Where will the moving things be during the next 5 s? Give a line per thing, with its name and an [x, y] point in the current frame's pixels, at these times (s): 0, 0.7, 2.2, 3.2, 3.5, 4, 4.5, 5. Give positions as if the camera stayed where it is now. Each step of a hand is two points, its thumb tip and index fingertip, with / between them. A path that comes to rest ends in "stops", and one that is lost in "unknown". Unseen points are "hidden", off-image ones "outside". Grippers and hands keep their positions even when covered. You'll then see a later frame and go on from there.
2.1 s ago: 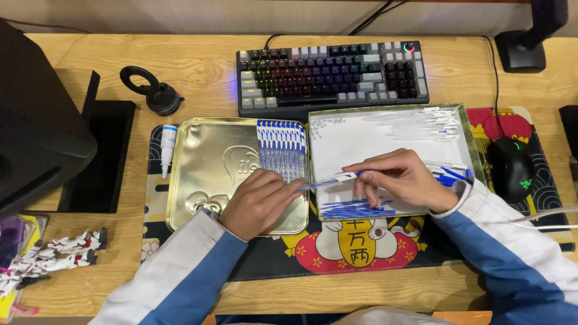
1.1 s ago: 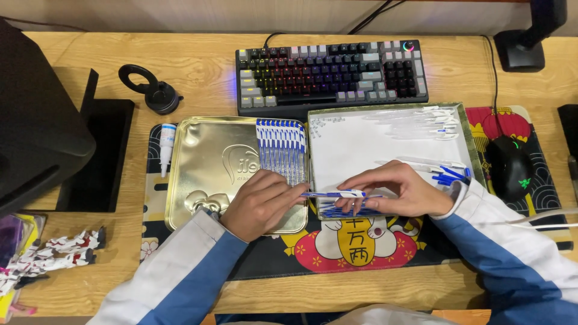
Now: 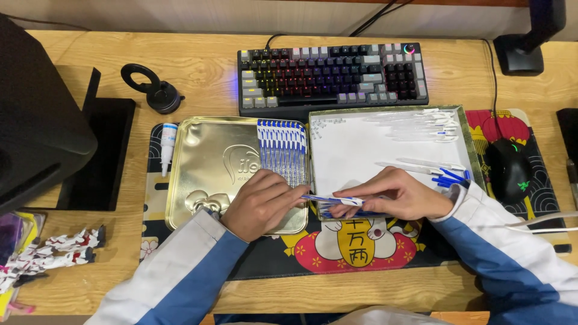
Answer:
blue and white pen with clear barrel: [331, 200] [335, 201] [256, 155] stops
clear empty pen barrel: [408, 168] [408, 168] [408, 168] [408, 168] [407, 170] [414, 144] [332, 182] [328, 190]
left hand: [301, 199]/[309, 188] [304, 201]/[311, 191] [258, 165]/[250, 144] [257, 164]/[255, 145] [258, 165]/[256, 145] [254, 161]/[257, 143] [283, 183]/[293, 167] [300, 195]/[309, 185]
right hand: [363, 208]/[336, 197] [352, 210]/[337, 196] [350, 181]/[330, 164] [397, 158]/[398, 150] [415, 164]/[413, 159] [402, 152]/[401, 144] [347, 190]/[333, 179] [326, 201]/[317, 188]

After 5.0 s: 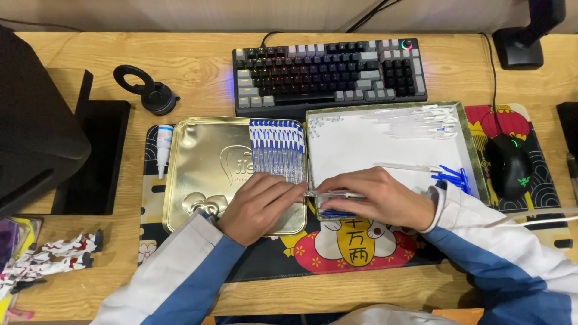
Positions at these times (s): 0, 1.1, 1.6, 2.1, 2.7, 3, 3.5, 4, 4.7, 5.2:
clear empty pen barrel: [325, 193] [300, 159] [301, 157] [303, 156] [303, 158] [302, 158] [301, 157] [309, 163] stops
small metal spring: hidden hidden hidden hidden hidden hidden [336, 161] [343, 148] [338, 152] hidden
left hand: [298, 196]/[307, 186] [277, 176]/[281, 165] [277, 176]/[281, 165] [279, 177]/[283, 166] stops
right hand: [325, 202]/[315, 189] [359, 165]/[350, 154] [328, 181]/[316, 154] [331, 176]/[317, 150] [337, 164]/[335, 155] [336, 162]/[332, 155] [342, 166]/[344, 159] [349, 145]/[343, 142] [348, 148]/[340, 143] [351, 152]/[341, 149]

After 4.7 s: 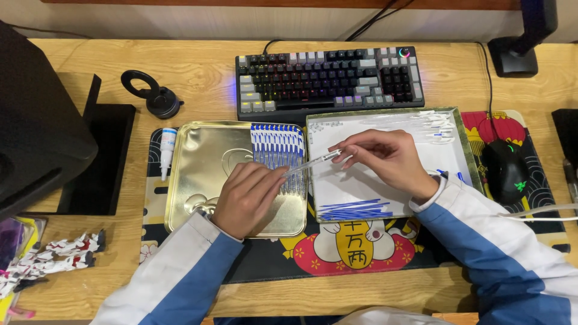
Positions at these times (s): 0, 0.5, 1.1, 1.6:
right hand: [347, 150]/[339, 146] [350, 153]/[340, 151] [334, 197]/[322, 186] [332, 215]/[331, 210]

